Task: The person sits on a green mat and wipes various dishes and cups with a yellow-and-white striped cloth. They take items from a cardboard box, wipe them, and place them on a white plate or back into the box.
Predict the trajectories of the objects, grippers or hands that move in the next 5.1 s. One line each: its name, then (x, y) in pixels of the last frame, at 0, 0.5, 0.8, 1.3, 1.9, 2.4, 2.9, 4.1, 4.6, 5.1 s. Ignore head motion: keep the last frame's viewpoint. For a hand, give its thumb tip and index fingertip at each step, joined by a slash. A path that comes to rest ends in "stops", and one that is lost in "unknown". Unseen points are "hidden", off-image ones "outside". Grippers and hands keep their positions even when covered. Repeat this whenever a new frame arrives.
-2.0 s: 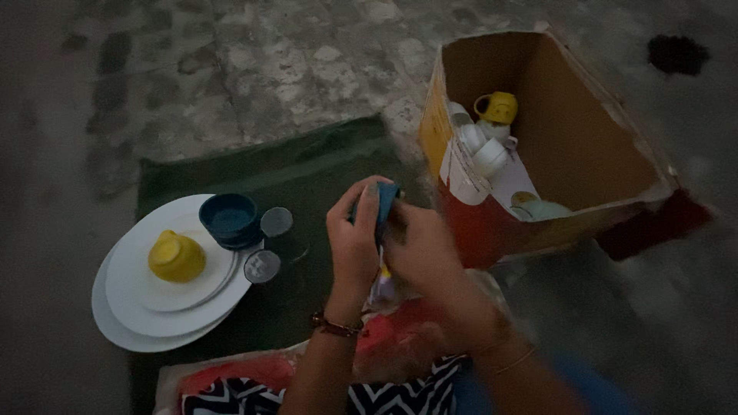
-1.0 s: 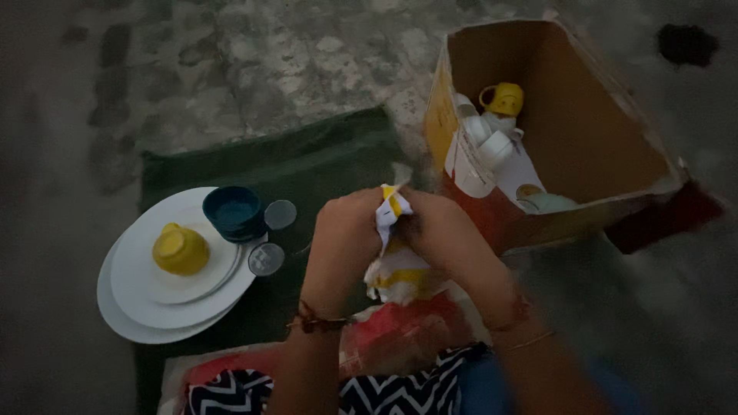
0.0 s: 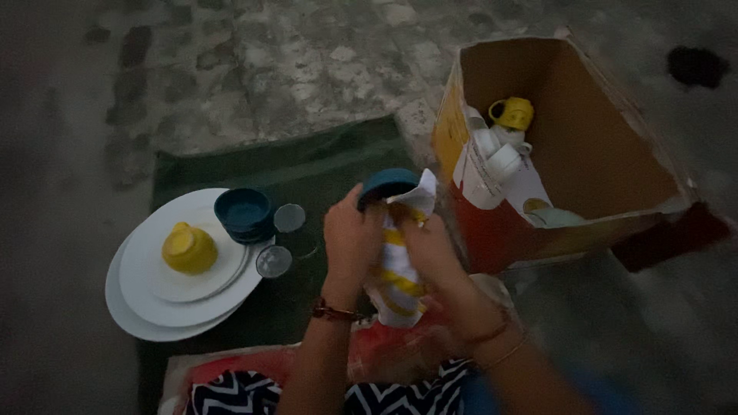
dark teal cup: (386, 191) (384, 186) (310, 167) (147, 218) (193, 243) (244, 264) stops
yellow-and-white striped cloth: (400, 254) (403, 240) (403, 228) (434, 211) (429, 211) (427, 211) (424, 216) (368, 252) (354, 245) (368, 245)
left hand: (377, 198)/(369, 192) (374, 195)/(377, 215) (310, 195)/(326, 201) (144, 242)/(148, 251) (179, 259)/(192, 278) (223, 275)/(218, 280) (198, 224)/(198, 250) (353, 197)/(362, 203) (344, 199)/(351, 202) (355, 198)/(363, 201)
right hand: (404, 218)/(399, 226) (404, 203)/(402, 215) (416, 190)/(403, 187) (458, 169)/(447, 159) (460, 169)/(445, 163) (458, 172)/(443, 164) (453, 168)/(439, 163) (495, 118)/(496, 102) (520, 204)/(523, 195) (526, 210)/(531, 198)

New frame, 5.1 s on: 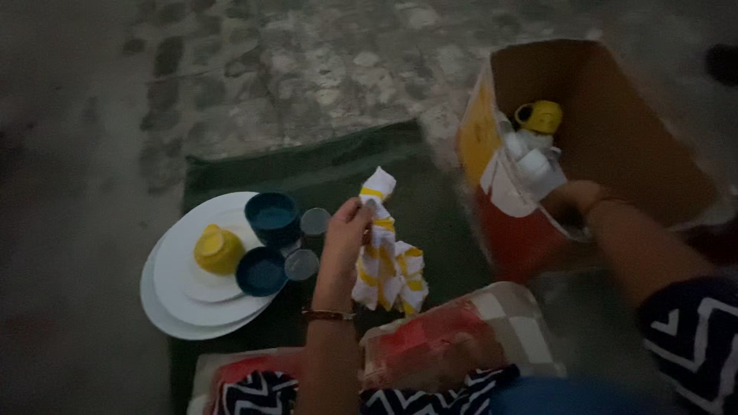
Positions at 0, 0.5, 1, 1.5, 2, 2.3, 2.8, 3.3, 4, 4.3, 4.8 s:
yellow-and-white striped cloth: (384, 251) (385, 258) (399, 239) (424, 230) (385, 209) (420, 195) (405, 196) (365, 220) (464, 216) (467, 231) (425, 210)
clear drinking glass: hidden (565, 165) (351, 200) (361, 210) (364, 177) (361, 179) (356, 181) (350, 184) (441, 242) (435, 242) (401, 219)
left hand: (371, 204)/(378, 207) (362, 213)/(363, 193) (340, 203)/(367, 188) (333, 195)/(383, 194) (378, 212)/(389, 201) (405, 209)/(424, 207) (384, 203)/(406, 196) (325, 190)/(365, 171) (446, 214)/(436, 233) (420, 204)/(449, 230) (391, 201)/(419, 197)
right hand: (544, 216)/(549, 204) (569, 179)/(594, 151) (448, 179)/(438, 170) (451, 195)/(449, 185) (347, 280)/(344, 248) (420, 204)/(419, 185) (410, 212)/(391, 193) (370, 230)/(359, 191) (472, 165)/(463, 200) (473, 172)/(465, 204) (443, 186)/(428, 151)

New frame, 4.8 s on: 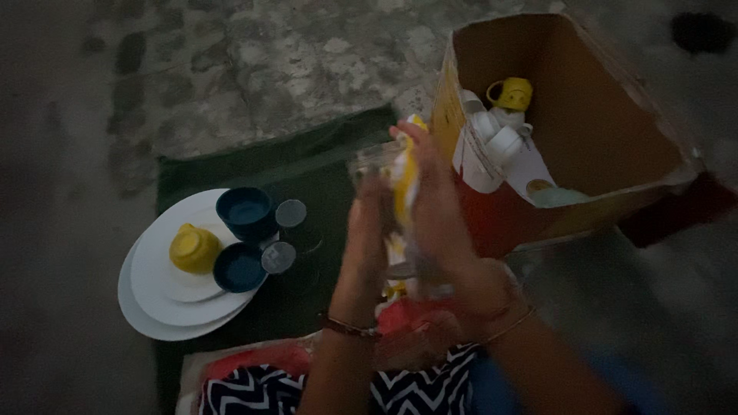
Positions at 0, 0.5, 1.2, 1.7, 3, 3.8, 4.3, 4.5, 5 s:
yellow-and-white striped cloth: (405, 190) (377, 204) (411, 276) (417, 199) (416, 226) (474, 156) (469, 175) (470, 178) (486, 189)
clear drinking glass: (383, 202) (338, 192) (359, 220) (400, 207) (413, 214) (433, 234) (435, 230) (435, 242) (444, 211)
left hand: (369, 183)/(401, 179) (327, 201)/(345, 174) (427, 238)/(373, 188) (433, 220)/(382, 165) (448, 233)/(404, 165) (396, 194)/(462, 215) (438, 201)/(444, 210) (411, 204)/(449, 217) (431, 219)/(431, 199)
right hand: (421, 164)/(405, 131) (388, 182)/(371, 182) (398, 191)/(396, 215) (424, 148)/(433, 147) (396, 173)/(435, 217) (475, 150)/(484, 121) (457, 138)/(450, 172) (470, 157)/(473, 139) (531, 116)/(518, 129)

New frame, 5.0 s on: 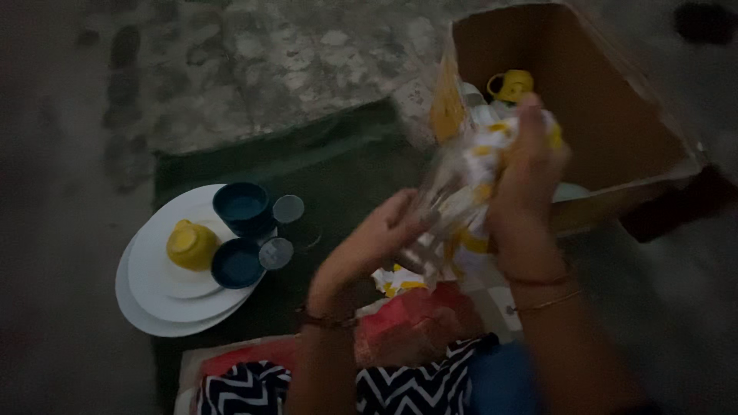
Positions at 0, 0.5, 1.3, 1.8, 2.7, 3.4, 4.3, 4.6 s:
yellow-and-white striped cloth: (484, 184) (475, 195) (438, 206) (430, 198) (382, 184) (383, 192) stops
clear drinking glass: (442, 207) (282, 142) (269, 178) stops
left hand: (428, 216)/(429, 196) (310, 155)/(286, 127) (281, 189)/(272, 162) (417, 166)/(406, 168) (353, 186)/(372, 182) (356, 190)/(370, 190) (351, 191)/(367, 187) (348, 190)/(366, 185)
right hand: (530, 110)/(516, 123) (541, 101)/(527, 103) (462, 118)/(451, 125) (452, 117)/(439, 126) (480, 98)/(484, 102) (485, 168)/(495, 181) (477, 161)/(479, 167) (484, 160)/(483, 162)

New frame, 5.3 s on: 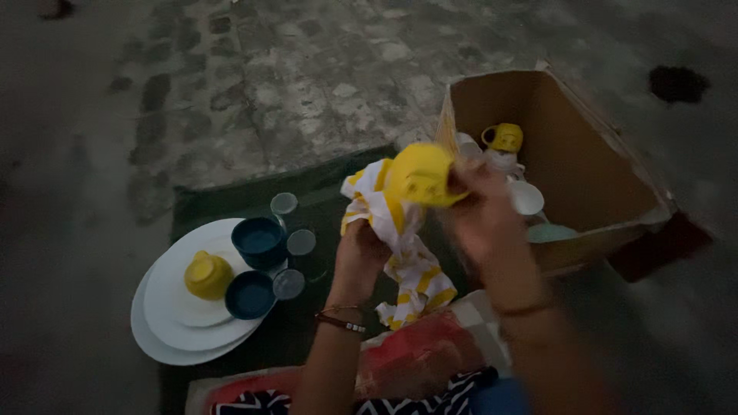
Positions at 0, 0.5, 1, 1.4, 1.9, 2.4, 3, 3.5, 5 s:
yellow-and-white striped cloth: (394, 236) (406, 266) (410, 267) (411, 258) (401, 252) (409, 260) (420, 277) (419, 227) (391, 285)
yellow smiley mug: (424, 176) (370, 205) (364, 210) (375, 210) (347, 216) (384, 226) (382, 202) (354, 197) (362, 232)
left hand: (362, 217)/(381, 209) (375, 212)/(357, 203) (344, 209)/(368, 199) (361, 209)/(380, 199) (337, 202)/(361, 201) (370, 206)/(397, 204) (412, 225)/(373, 160) (352, 210)/(343, 178) (363, 219)/(362, 212)
right hand: (466, 166)/(468, 171) (402, 204)/(402, 202) (383, 236)/(384, 187) (414, 194)/(412, 184) (387, 202)/(376, 191) (399, 196)/(390, 190) (420, 193)/(397, 207) (437, 130)/(426, 133) (345, 245)/(338, 220)

